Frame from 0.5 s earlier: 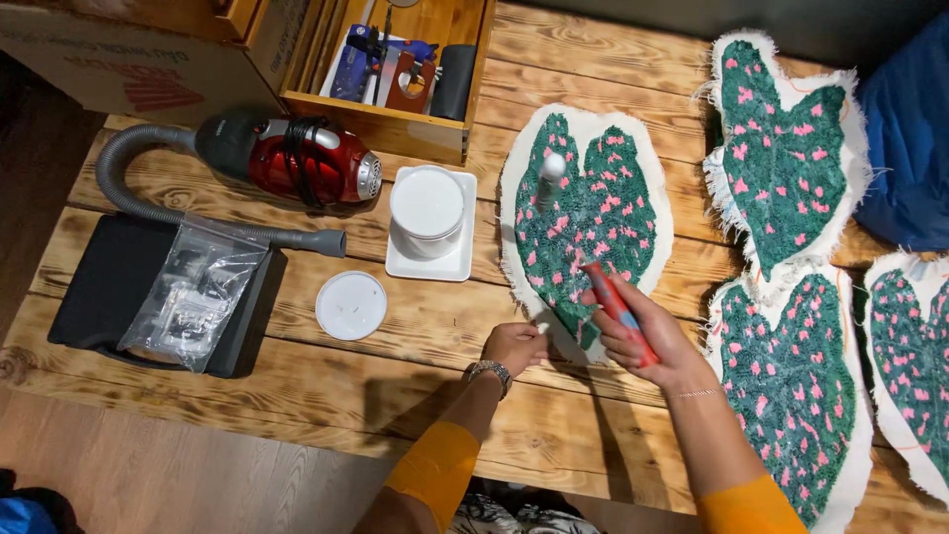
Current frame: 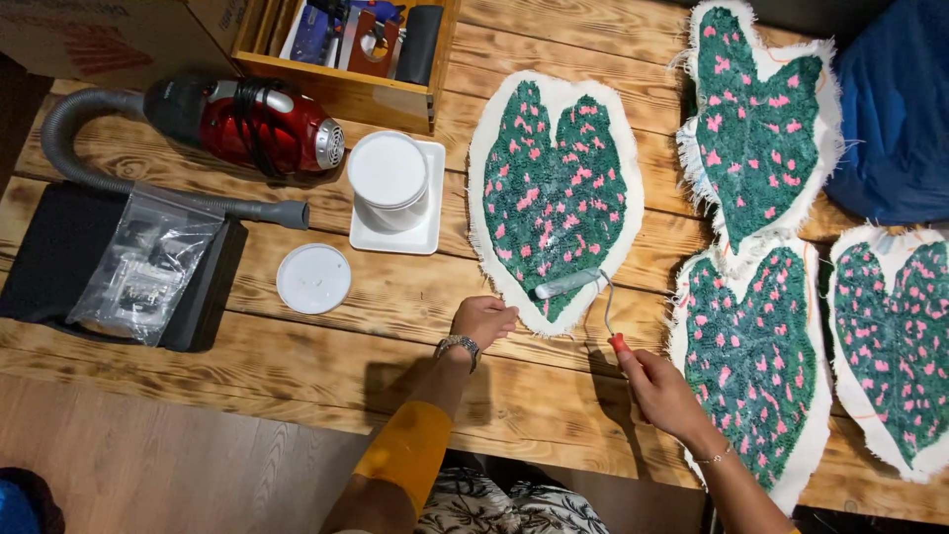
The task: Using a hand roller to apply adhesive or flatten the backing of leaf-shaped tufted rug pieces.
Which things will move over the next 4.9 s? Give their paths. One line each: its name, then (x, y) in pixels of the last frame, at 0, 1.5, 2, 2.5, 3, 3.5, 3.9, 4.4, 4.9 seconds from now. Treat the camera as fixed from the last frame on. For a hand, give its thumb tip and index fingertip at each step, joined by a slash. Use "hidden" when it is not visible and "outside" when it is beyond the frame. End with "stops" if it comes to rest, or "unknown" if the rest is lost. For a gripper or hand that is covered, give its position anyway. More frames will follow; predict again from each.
small paint roller with red handle: (605, 319) (588, 269) (575, 254) (592, 280) (600, 258) (578, 231) (561, 236) (553, 210) (561, 228)
left hand: (517, 309)/(512, 314) (515, 302)/(510, 306) (515, 296)/(510, 306) (498, 287)/(494, 292) stops
right hand: (625, 353)/(619, 375) (602, 301)/(609, 309) (587, 286)/(595, 300) (612, 317)/(617, 328) (613, 291)/(621, 303) (592, 263)/(608, 270) (578, 261)/(596, 265) (568, 238)/(585, 240) (565, 256)/(564, 282)

